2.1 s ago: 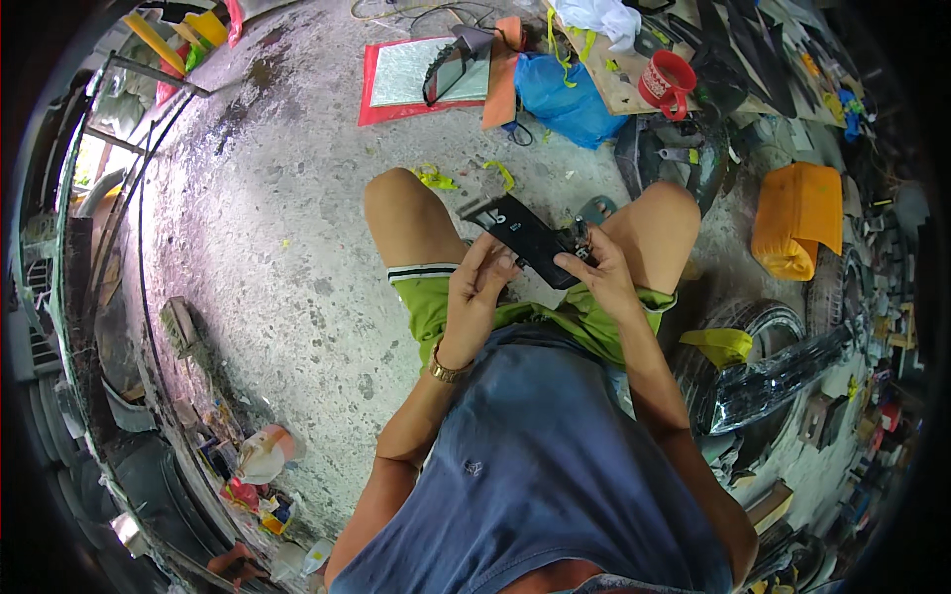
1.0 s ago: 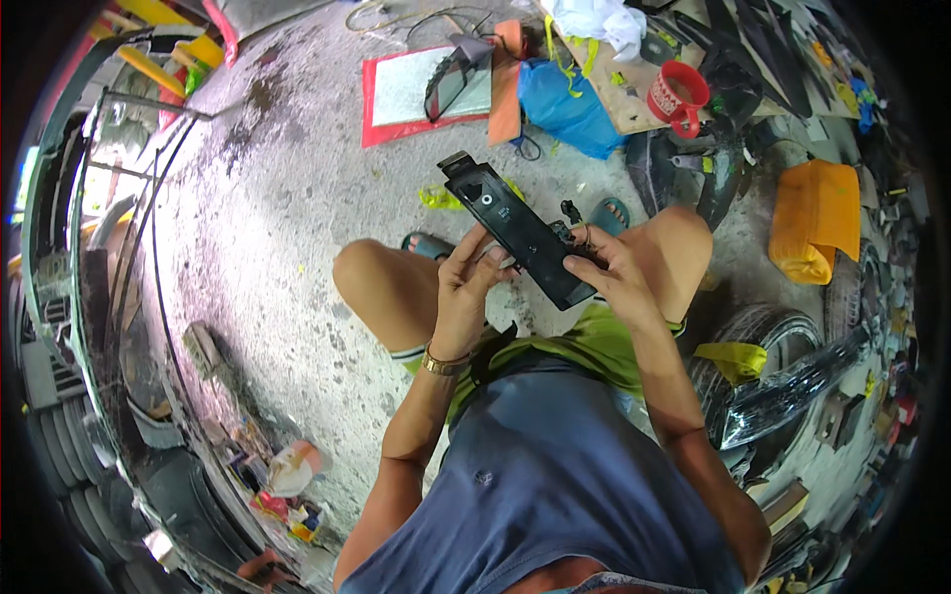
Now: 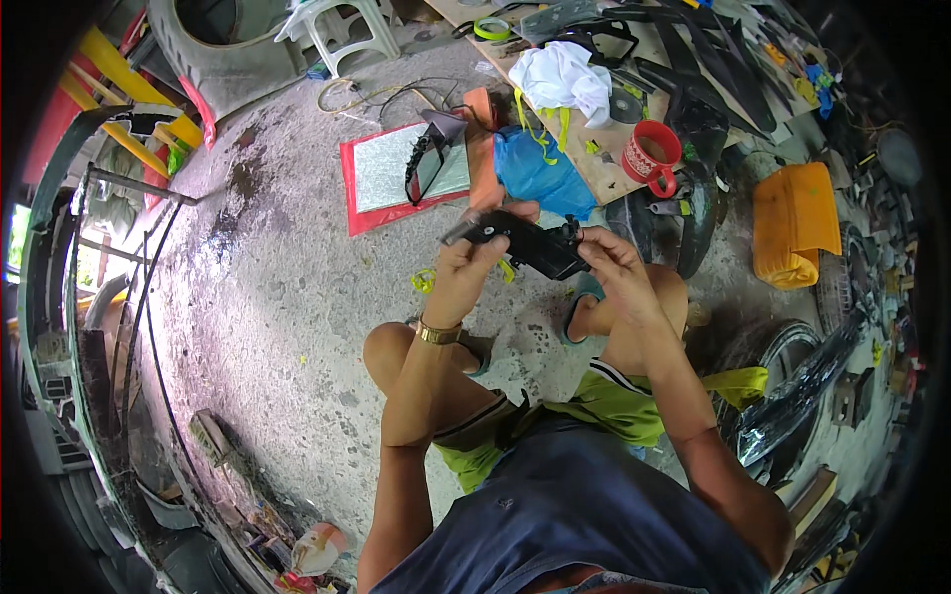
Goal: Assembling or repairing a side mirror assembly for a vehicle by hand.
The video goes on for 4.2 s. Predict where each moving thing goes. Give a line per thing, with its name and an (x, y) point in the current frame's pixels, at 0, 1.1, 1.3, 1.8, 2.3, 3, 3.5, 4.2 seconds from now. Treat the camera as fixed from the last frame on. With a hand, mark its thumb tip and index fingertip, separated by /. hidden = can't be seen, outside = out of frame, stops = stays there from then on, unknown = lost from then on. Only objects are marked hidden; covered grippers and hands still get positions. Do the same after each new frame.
curved black turn signal lamp: (520, 242) (481, 225) (461, 229) (459, 225) (445, 218) (441, 207) (416, 233) (490, 374)
glossy black side mirror housing: (600, 42) (600, 42) (600, 42) (611, 33) (587, 59) outside (580, 141) (560, 320)
left hand: (507, 240)/(504, 191) (474, 217)/(465, 200) (451, 212)/(459, 208) (426, 207)/(445, 197) (433, 210)/(445, 191) (417, 209)/(433, 178) (385, 229)/(419, 204) (502, 373)/(503, 322)
right hand: (583, 252)/(571, 238) (548, 248)/(544, 231) (520, 253)/(522, 225) (612, 11)/(614, 19) (594, 26)/(597, 31) outside (668, 197)/(644, 147) (639, 357)/(603, 326)

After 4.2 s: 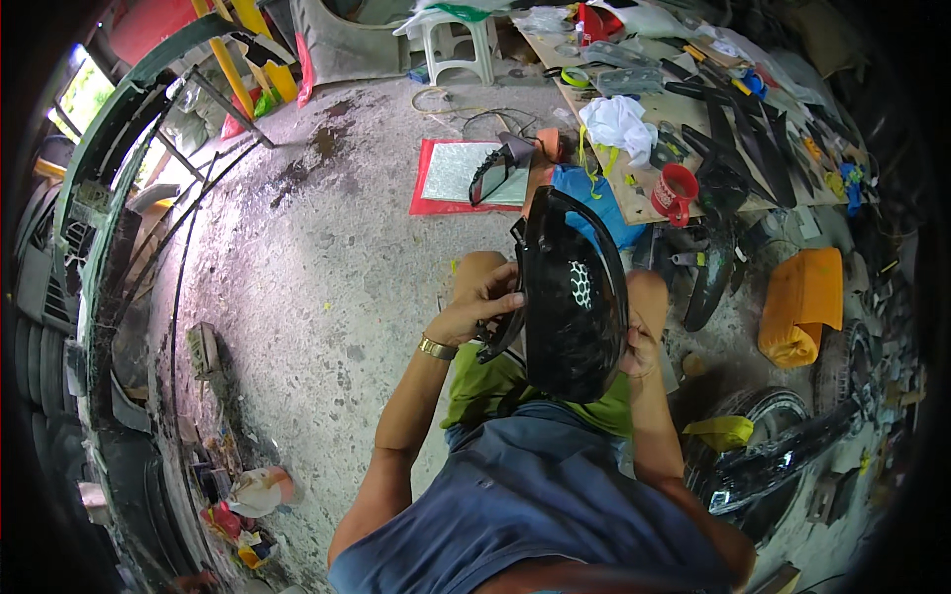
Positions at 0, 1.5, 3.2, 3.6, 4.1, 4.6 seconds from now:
curved black turn signal lamp: (508, 304) (572, 260) (502, 343) (498, 355) stops
glossy black side mirror housing: (574, 294) (609, 283) (509, 345) stops
left hand: (520, 299)/(530, 269) (612, 290)/(588, 252) (484, 325)/(524, 303) (445, 337)/(475, 329) (429, 314)/(465, 317) (437, 312)/(472, 318)

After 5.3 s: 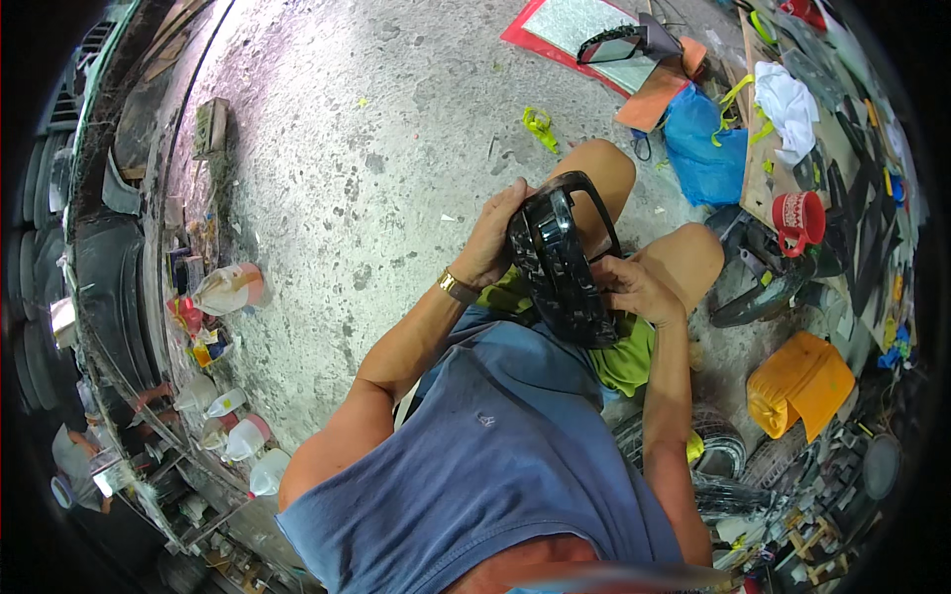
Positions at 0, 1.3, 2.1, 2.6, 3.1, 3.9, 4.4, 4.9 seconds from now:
curved black turn signal lamp: (553, 264) (550, 261) (547, 278) (565, 268) (569, 274) (571, 275) (569, 276) (547, 283)
left hand: (514, 176)/(547, 199) (521, 194)/(551, 204) (505, 217)/(533, 227) (520, 206)/(544, 214) (556, 271)/(569, 261) (553, 285)/(570, 270) (547, 284)/(568, 264) (506, 290)/(540, 265)
right hand: (598, 305)/(579, 271) (601, 303)/(580, 277) (602, 298)/(585, 289) (623, 280)/(602, 268) (609, 290)/(597, 271) (840, 520)/outside (826, 519)/outside (778, 383)/(755, 357)

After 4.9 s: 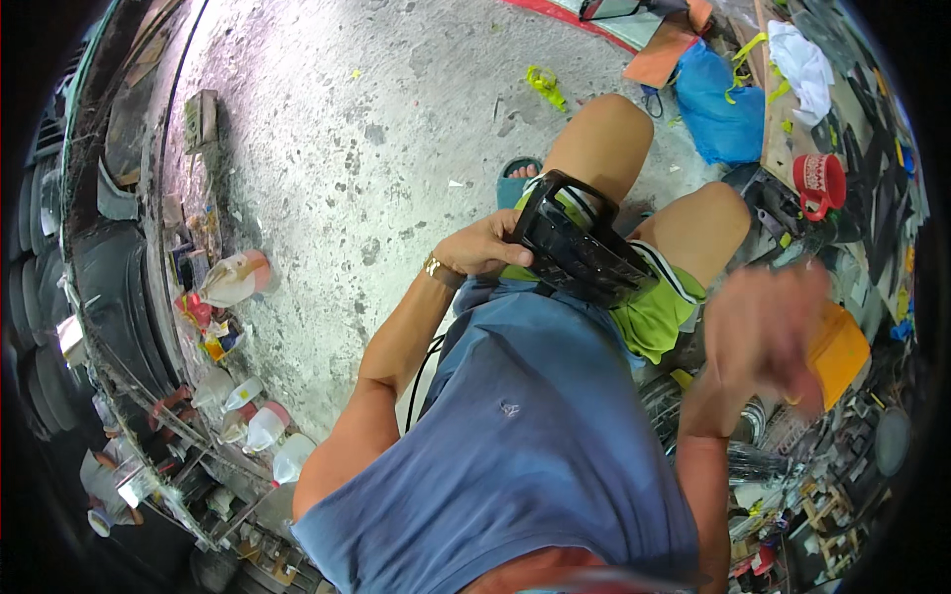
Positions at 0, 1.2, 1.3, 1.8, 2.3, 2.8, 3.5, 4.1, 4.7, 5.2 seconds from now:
curved black turn signal lamp: (572, 249) (585, 240) (584, 242) (587, 247) (567, 245) (549, 244) (574, 251) (570, 240) (578, 221) (663, 263)
glossy black side mirror housing: (581, 244) (597, 234) (597, 236) (604, 243) (548, 251) (562, 238) (586, 240) (583, 232) (591, 218) (661, 267)
left hand: (530, 259)/(563, 230) (576, 210)/(566, 134) (579, 242)/(563, 137) (575, 235)/(570, 146) (508, 239)/(500, 195) (532, 187)/(558, 167) (576, 163)/(567, 138) (571, 160)/(567, 153) (582, 145)/(579, 143) (659, 257)/(666, 206)
right hand: (818, 362)/(799, 335) (622, 265)/(614, 256) (617, 269)/(605, 256) (620, 277)/(606, 251) (549, 310)/(544, 280) (662, 211)/(665, 174) (625, 202)/(630, 163) (626, 199)/(632, 160) (632, 191)/(641, 157) (666, 257)/(687, 218)

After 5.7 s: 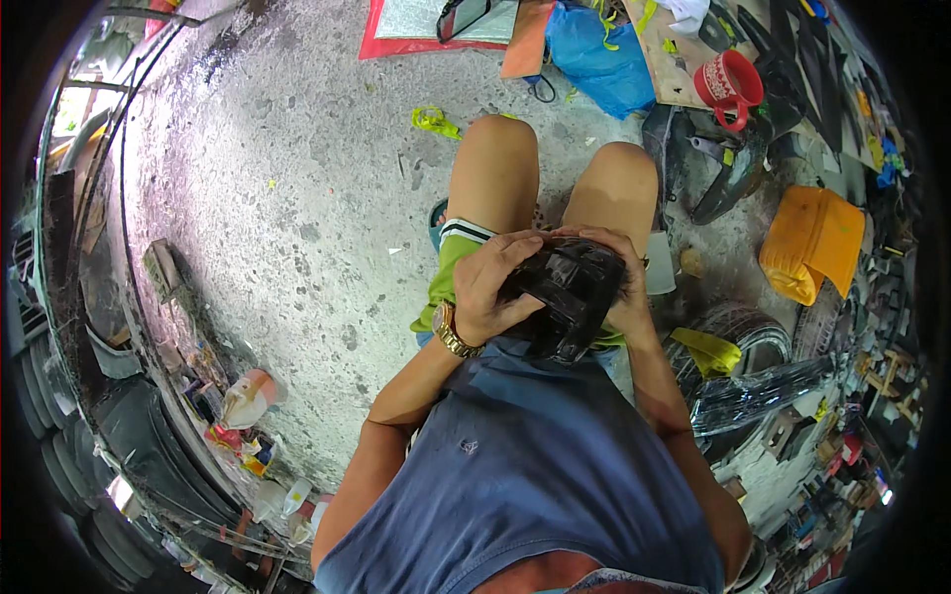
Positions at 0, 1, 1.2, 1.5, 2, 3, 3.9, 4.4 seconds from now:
curved black turn signal lamp: (568, 288) (511, 253) (510, 245) (522, 224) (550, 249) (507, 242) (552, 234) (555, 217)
glossy black side mirror housing: (568, 296) (525, 245) (526, 238) (542, 217) (571, 237) (526, 238) (569, 249) (574, 242)
left hand: (555, 287)/(538, 239) (507, 206)/(499, 181) (519, 246)/(507, 205) (494, 288)/(483, 243) (496, 325)/(483, 258) (497, 317)/(483, 269) (522, 308)/(510, 256) (513, 295)/(500, 259)
right hand: (581, 277)/(584, 235) (553, 194)/(556, 162) (557, 194)/(560, 166) (579, 179)/(594, 150) (613, 176)/(622, 143) (562, 187)/(563, 161) (624, 204)/(629, 177) (626, 204)/(630, 176)

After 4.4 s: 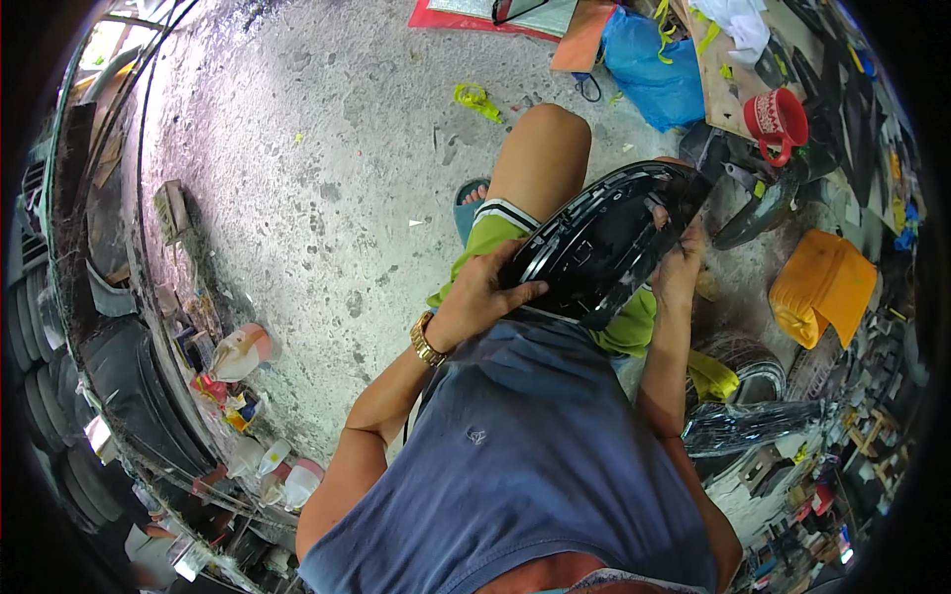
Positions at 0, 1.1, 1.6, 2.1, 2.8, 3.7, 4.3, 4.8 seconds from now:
curved black turn signal lamp: (591, 215) (616, 225) (602, 277) (606, 267) (594, 253) (593, 249) (600, 254) (612, 234)
glossy black side mirror housing: (606, 244) (626, 269) (607, 241) (609, 233) (600, 226) (602, 226) (605, 244) (618, 236)
left hand: (540, 286)/(531, 248) (536, 274)/(533, 223) (505, 233)/(499, 179) (523, 230)/(486, 182) (527, 241)/(465, 168) (523, 243)/(463, 172) (503, 269)/(494, 208) (525, 249)/(536, 180)
right hand: (661, 215)/(670, 189) (694, 240)/(694, 207) (700, 246)/(693, 240) (703, 236)/(689, 229) (690, 241)/(665, 212) (709, 230)/(677, 207) (676, 206)/(641, 195) (691, 200)/(647, 171)

